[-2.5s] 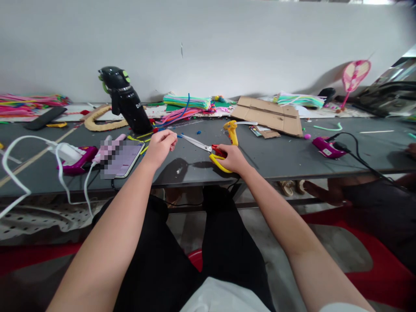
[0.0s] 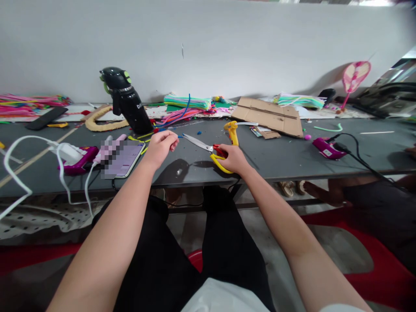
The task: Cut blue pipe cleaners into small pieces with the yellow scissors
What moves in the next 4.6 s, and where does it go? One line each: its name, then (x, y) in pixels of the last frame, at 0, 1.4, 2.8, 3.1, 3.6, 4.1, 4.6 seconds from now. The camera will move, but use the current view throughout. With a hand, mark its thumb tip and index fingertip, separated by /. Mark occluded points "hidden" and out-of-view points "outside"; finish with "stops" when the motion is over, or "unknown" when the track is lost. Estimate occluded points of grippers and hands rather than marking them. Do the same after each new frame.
yellow and red scissors: (213, 150) (212, 151) (213, 149) (212, 150) (212, 151) (219, 144) (220, 142)
short blue pipe cleaner piece: (180, 137) (179, 138) (173, 138) (152, 149) (141, 145) hidden hidden
left hand: (177, 138)/(177, 143) (177, 139)/(172, 147) (171, 139)/(167, 146) (151, 150)/(151, 155) (147, 151)/(142, 157) (178, 135)/(177, 138) (185, 132)/(181, 133)
right hand: (215, 159)/(222, 158) (217, 160)/(222, 160) (216, 157)/(224, 158) (215, 158)/(223, 158) (215, 159)/(222, 159) (219, 152)/(224, 151) (220, 151)/(222, 148)

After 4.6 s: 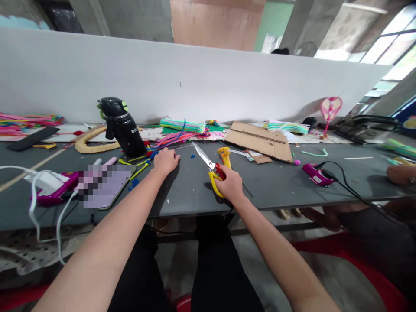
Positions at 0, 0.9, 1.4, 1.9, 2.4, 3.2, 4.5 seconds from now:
yellow and red scissors: (214, 168) (210, 168) (207, 173) (206, 176) stops
short blue pipe cleaner piece: hidden (164, 154) (162, 165) (167, 164) (171, 167) stops
left hand: (179, 156)/(175, 157) (165, 159)/(164, 156) (161, 165)/(161, 168) (165, 166)/(166, 170) (167, 166)/(167, 173) (170, 168)/(168, 174) (170, 168)/(168, 175)
right hand: (213, 177)/(216, 174) (211, 179)/(214, 176) (208, 182)/(211, 174) (204, 184)/(210, 179) (206, 185)/(207, 175) (210, 185)/(210, 183) (206, 186)/(213, 185)

